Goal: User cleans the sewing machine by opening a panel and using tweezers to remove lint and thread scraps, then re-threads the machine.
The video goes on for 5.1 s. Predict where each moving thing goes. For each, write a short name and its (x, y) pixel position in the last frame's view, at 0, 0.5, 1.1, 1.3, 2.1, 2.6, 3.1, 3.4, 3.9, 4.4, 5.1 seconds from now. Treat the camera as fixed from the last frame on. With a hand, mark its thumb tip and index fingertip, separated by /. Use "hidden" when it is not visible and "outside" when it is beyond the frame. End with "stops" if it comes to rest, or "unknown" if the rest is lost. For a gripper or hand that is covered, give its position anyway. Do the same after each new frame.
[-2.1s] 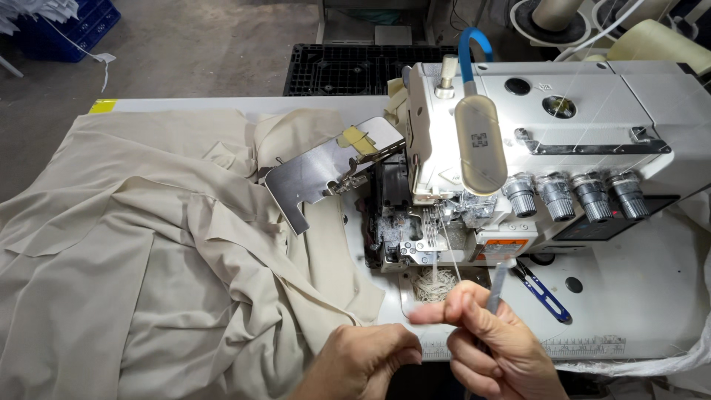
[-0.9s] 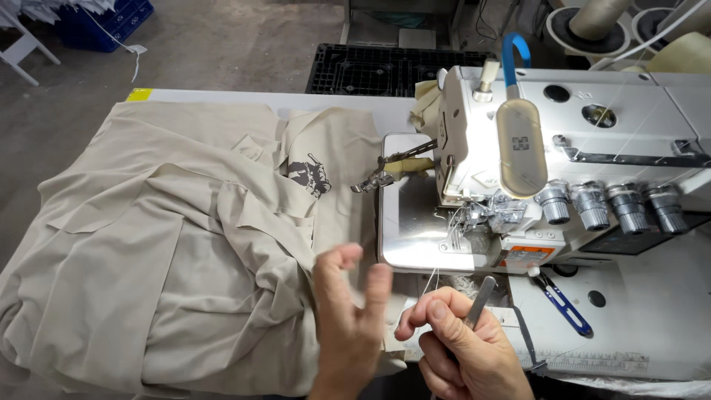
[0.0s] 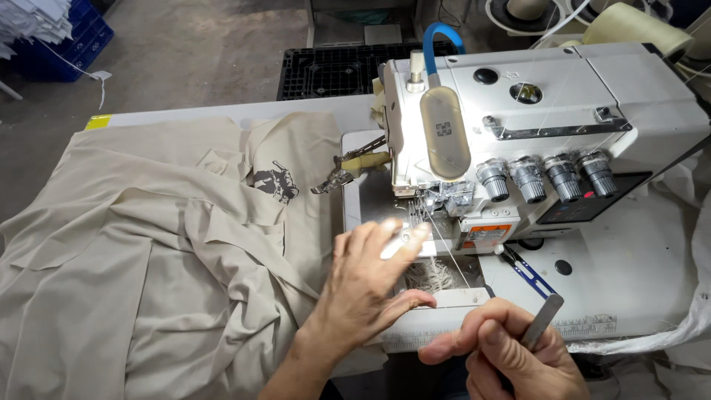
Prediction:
metal tweezers: (534, 330) (569, 348) (558, 334) (558, 336) (610, 333) (560, 356) (553, 357) (546, 366) (560, 388) (525, 295) (544, 305)
blue thread snips: (530, 274) (530, 274) (530, 274) (530, 274) (530, 274) (530, 274) (530, 274) (530, 274) (530, 274) (524, 269) (521, 304)
white sewing thread: (455, 263) (465, 264) (453, 268) (447, 266) (474, 245) (445, 266) (445, 269) (439, 276) (484, 355) (438, 264) (426, 263)
left hand: (434, 303)/(422, 231) (370, 259)/(385, 249) (300, 201)/(312, 206) (306, 151)/(316, 150) (419, 245)/(406, 203) (425, 247)/(403, 197) (437, 249)/(404, 197) (408, 221)/(392, 183) (476, 336)/(482, 352) (451, 315)/(464, 316) (417, 276)/(424, 281)
right hand: (486, 330)/(467, 345) (511, 338)/(490, 350) (506, 327)/(484, 343) (502, 330)/(484, 345) (553, 324)/(531, 330) (500, 341)/(482, 355) (494, 341)/(475, 354) (487, 348)/(466, 359) (501, 371)/(484, 381) (548, 302)/(540, 275) (491, 297)/(476, 288)

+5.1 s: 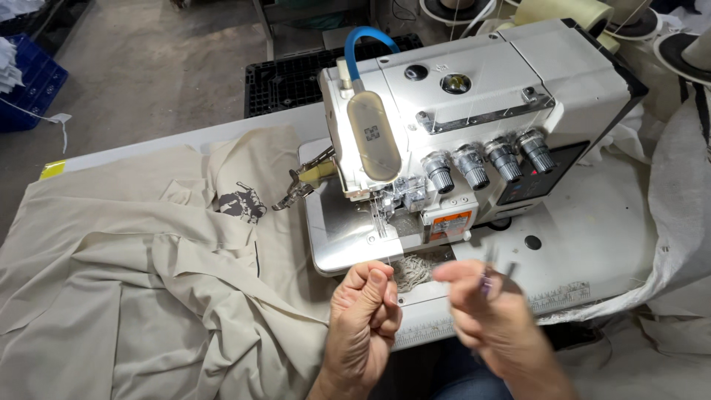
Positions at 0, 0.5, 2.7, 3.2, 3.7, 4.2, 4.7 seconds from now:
metal tweezers: (507, 277) (447, 253) hidden (588, 264) (439, 283) (430, 275) (492, 275)
blue thread snips: (487, 280) (438, 265) hidden (556, 272) (406, 298) (397, 294) (486, 254)
white sewing thread: (388, 256) (387, 251) (397, 247) (365, 215) (380, 220) (377, 222) (369, 216)
left hand: (380, 270)/(388, 273) (384, 268)/(384, 271) (440, 306)/(441, 315) (378, 244)/(379, 247) (383, 247)/(383, 256) (383, 250)/(389, 255) (377, 238)/(381, 241)
right hand: (456, 278)/(443, 271) (393, 271)/(391, 273) unknown

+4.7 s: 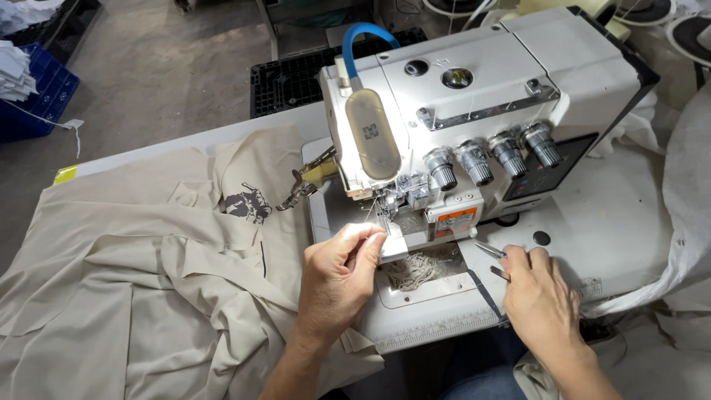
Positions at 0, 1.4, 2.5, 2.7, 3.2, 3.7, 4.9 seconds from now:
metal tweezers: (500, 273) (407, 277) (395, 282) (403, 279) (429, 271) (414, 264) (409, 261)
blue thread snips: (493, 251) (511, 255) stops
white sewing thread: (372, 216) (356, 206) (352, 212) (354, 212) (377, 217) (374, 216) (370, 214)
left hand: (380, 238)/(385, 241) (354, 213)/(363, 210) (349, 214)/(359, 213) (349, 217)/(360, 208) (332, 201)/(297, 161) (370, 204)/(331, 138) (370, 204)/(335, 144)
right hand: (509, 272)/(509, 261) (373, 257)/(375, 236) (362, 261)/(359, 240) (368, 257)/(369, 236) (398, 240)/(394, 228) (391, 233)/(381, 225) (383, 228)/(378, 220)

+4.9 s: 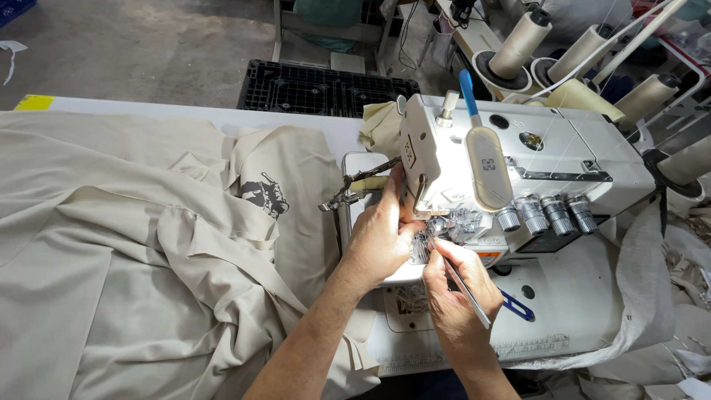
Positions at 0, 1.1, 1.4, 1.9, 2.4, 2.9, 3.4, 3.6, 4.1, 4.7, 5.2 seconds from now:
metal tweezers: (462, 287) (460, 292) (461, 291) (461, 293) (460, 293) (460, 292) (460, 292) (460, 292) (460, 292) (461, 292) (490, 298)
white sewing thread: (430, 236) (430, 235) (430, 235) (429, 236) (428, 236) (428, 236) (428, 235) (428, 236) (427, 235) (417, 232) (388, 232)
left hand: (420, 226)/(401, 162) (420, 227)/(402, 162) (419, 227)/(403, 162) (415, 222)/(406, 167) (418, 227)/(407, 167) (419, 225)/(408, 173) (416, 224)/(408, 173) (422, 219)/(408, 172) (419, 223)/(408, 173) (401, 214)/(403, 173) (347, 207)/(346, 170)
right hand: (439, 251)/(439, 243) (438, 254)/(438, 245) (438, 253)/(438, 244) (439, 255)/(438, 245) (439, 256)/(438, 245) (438, 254)/(437, 244) (438, 253)/(438, 243) (438, 253)/(438, 244) (439, 254)/(438, 244) (439, 253)/(439, 243) (456, 264)/(460, 246)

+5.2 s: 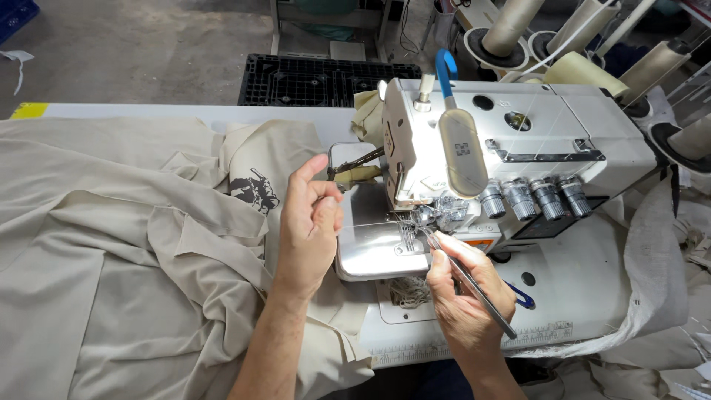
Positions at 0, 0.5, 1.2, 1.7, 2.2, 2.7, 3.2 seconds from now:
metal tweezers: (474, 289) (505, 303) (654, 331) (280, 103) (399, 41) hidden hidden
presser foot arm: (343, 170) (343, 170) (336, 166) (388, 239) (392, 236) (395, 233) (398, 230)
white sewing thread: (370, 224) (387, 227) hidden hidden hidden hidden hidden
left hand: (326, 200)/(325, 162) (359, 221)/(365, 210) (331, 184)/(322, 151) (376, 231)/(377, 241) (382, 225)/(379, 239) (384, 220)/(384, 235) (370, 224)/(389, 181)
right hand: (439, 255)/(443, 236) (467, 268)/(474, 255) (662, 318)/(607, 290) (358, 82)/(352, 109) (355, 86)/(370, 87) (343, 101)/(353, 95) (365, 389)/(315, 379)

